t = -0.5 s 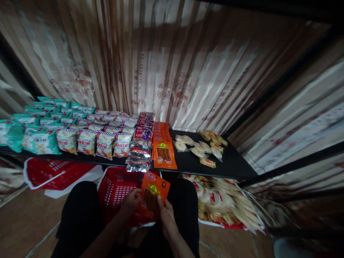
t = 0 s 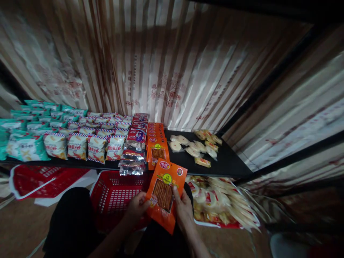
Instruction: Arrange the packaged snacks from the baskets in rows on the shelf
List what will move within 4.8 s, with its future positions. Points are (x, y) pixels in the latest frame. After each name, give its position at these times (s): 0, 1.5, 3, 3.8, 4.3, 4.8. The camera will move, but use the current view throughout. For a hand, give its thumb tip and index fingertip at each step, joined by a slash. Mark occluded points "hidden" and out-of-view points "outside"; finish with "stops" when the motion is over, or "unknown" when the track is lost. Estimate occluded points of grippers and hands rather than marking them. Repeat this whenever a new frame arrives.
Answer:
orange snack packet: (165, 194) (158, 164) hidden (157, 165) stops
left hand: (152, 201)/(151, 199) (158, 174)/(151, 166) (146, 207)/(149, 198) (151, 211)/(153, 204) (160, 230)/(158, 222) (165, 222)/(161, 216)
right hand: (175, 187)/(171, 183) (166, 158)/(168, 153) unknown

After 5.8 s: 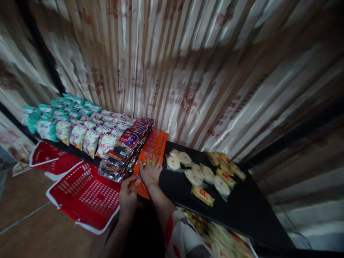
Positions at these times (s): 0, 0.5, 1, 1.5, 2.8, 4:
left hand: (135, 184)/(137, 178) (139, 190)/(143, 186) (136, 179)/(141, 174) (143, 165)/(147, 161) (144, 166)/(147, 161) (145, 166)/(149, 160)
right hand: (141, 161)/(148, 154) (141, 162)/(148, 154) (142, 161)/(148, 154) (146, 164)/(148, 155) (155, 174)/(157, 170) (155, 172)/(157, 169)

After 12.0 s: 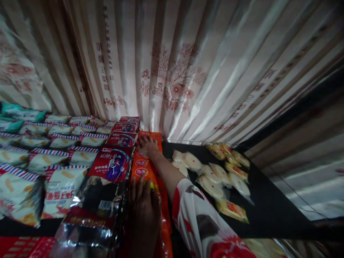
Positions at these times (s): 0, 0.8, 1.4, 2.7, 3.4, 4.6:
right hand: (135, 145)/(138, 139) (136, 145)/(138, 139) (136, 144)/(138, 139) (136, 149)/(137, 140) (151, 147)/(155, 140) (142, 147)/(142, 138)

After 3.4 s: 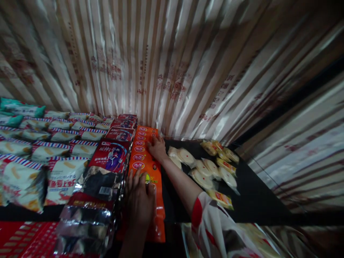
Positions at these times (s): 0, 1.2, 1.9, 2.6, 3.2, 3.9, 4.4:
right hand: (148, 142)/(152, 137) (140, 142)/(139, 135) (136, 139)/(136, 133) (136, 139)/(135, 133) (134, 141)/(135, 139) stops

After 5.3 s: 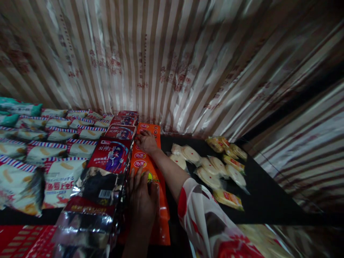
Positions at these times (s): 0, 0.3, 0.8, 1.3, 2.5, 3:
right hand: (136, 141)/(136, 137) (137, 141)/(138, 136) (138, 143)/(137, 141) (136, 144)/(136, 139) (138, 139)/(143, 132) (139, 138)/(144, 131)

